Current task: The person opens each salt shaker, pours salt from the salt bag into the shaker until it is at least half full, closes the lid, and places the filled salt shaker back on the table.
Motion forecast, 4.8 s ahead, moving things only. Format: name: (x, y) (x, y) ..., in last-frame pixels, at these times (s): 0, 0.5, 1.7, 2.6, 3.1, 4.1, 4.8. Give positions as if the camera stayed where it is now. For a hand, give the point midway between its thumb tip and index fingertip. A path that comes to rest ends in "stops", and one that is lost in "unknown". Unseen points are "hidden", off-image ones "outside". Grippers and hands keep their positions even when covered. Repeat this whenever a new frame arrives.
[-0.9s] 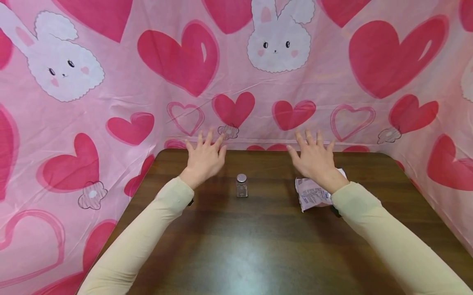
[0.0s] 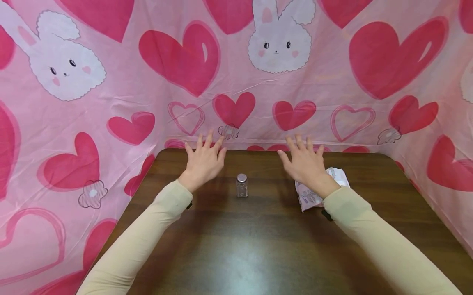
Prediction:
left hand: (225, 144) (224, 147) (223, 159) (232, 182) (239, 185) stops
right hand: (284, 144) (278, 148) (265, 151) (257, 162) (248, 171) (240, 178) (239, 180)

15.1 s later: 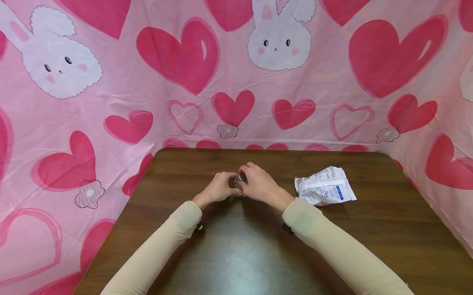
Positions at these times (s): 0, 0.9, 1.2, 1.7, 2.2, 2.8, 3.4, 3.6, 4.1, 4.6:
round metal shaker lid: (243, 176) (248, 177) (249, 177) (250, 178) (252, 180) (254, 183) (258, 186) (259, 187) (265, 190) (268, 192)
right hand: (239, 180) (244, 181) (245, 181) (246, 182) (248, 184) (251, 186) (254, 188) (255, 190) (261, 193) (265, 195)

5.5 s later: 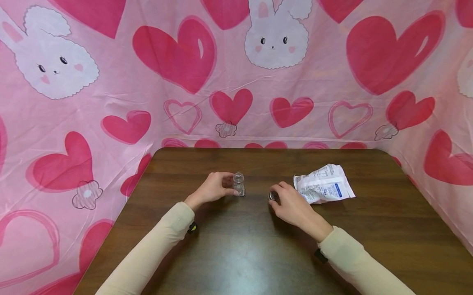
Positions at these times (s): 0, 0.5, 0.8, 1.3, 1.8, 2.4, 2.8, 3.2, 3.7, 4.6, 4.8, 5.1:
round metal shaker lid: (273, 196) (277, 198) (280, 201) (288, 204) (291, 208) (295, 212) (301, 214) (307, 216) (315, 221) (321, 223) stops
right hand: (270, 198) (274, 202) (278, 204) (285, 208) (289, 211) (293, 214) (299, 216) (305, 220) (313, 225) (319, 228) stops

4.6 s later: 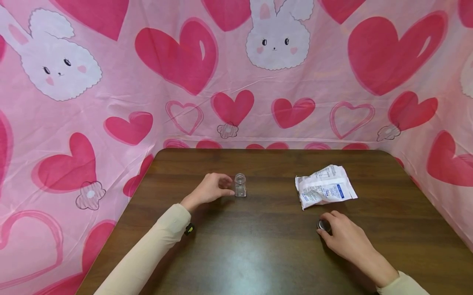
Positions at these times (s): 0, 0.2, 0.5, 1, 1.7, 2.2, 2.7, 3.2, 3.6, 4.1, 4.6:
white and blue salt bag: (325, 186) (325, 186) (325, 186) (325, 186) (325, 186) (325, 186) (325, 186) (325, 186) (324, 185) (318, 184) (310, 185)
left hand: (233, 189) (232, 189) (231, 187) (226, 181) (227, 175) (233, 175) (255, 191) (274, 207) (277, 209) (279, 207) (282, 204)
right hand: (321, 230) (321, 231) (321, 231) (322, 231) (326, 220) (342, 206) (345, 195) (344, 193) (341, 190) (334, 188) (325, 187)

